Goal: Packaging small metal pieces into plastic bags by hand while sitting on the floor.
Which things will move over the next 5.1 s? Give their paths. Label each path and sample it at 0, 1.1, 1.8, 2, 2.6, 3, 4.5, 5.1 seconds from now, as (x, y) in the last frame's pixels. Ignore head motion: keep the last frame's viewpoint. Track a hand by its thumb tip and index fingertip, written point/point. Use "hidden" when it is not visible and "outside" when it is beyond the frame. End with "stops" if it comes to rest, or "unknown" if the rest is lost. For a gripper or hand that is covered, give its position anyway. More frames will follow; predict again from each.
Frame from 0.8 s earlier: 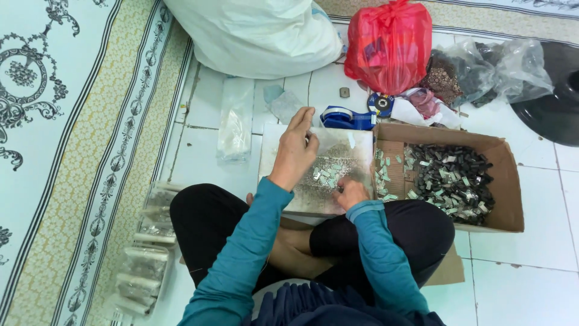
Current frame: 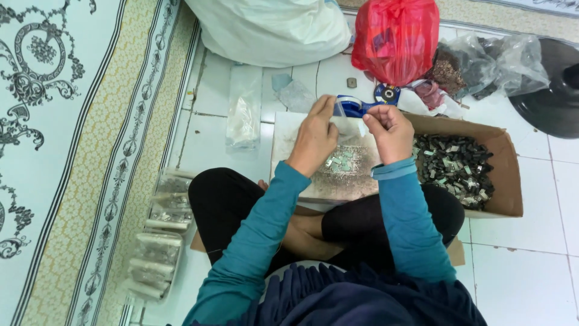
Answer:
small clear plastic bag: (350, 127) (343, 141) (324, 141) (333, 132) (338, 128) (331, 135) (323, 150) (334, 144)
left hand: (333, 123)/(335, 95) (333, 144)/(333, 117) (312, 142)/(312, 117) (318, 137)/(319, 106) (323, 135)/(322, 104) (317, 138)/(318, 110) (313, 155)/(312, 126) (322, 153)/(322, 118)
right hand: (365, 117)/(369, 110) (353, 139)/(359, 134) (326, 157)/(332, 150) (332, 150)/(337, 150) (352, 127)/(354, 119) (328, 164)/(334, 156) (332, 168)/(334, 166) (336, 169)/(338, 169)

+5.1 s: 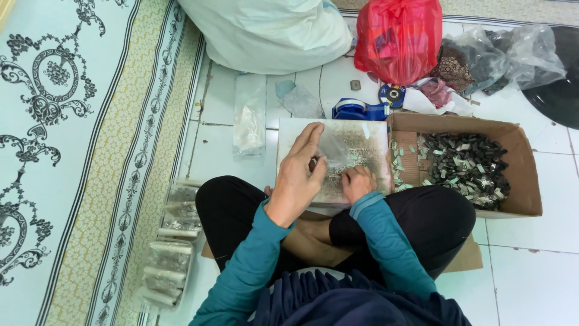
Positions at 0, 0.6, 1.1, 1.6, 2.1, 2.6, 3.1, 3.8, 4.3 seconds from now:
right hand: (342, 174)/(345, 173) (356, 130)/(354, 121) (354, 173)/(357, 169) (363, 156)/(364, 150) (362, 144)/(362, 137) (350, 174)/(356, 170) (358, 175)/(358, 164) (354, 143)/(359, 125) (354, 161)/(353, 154)

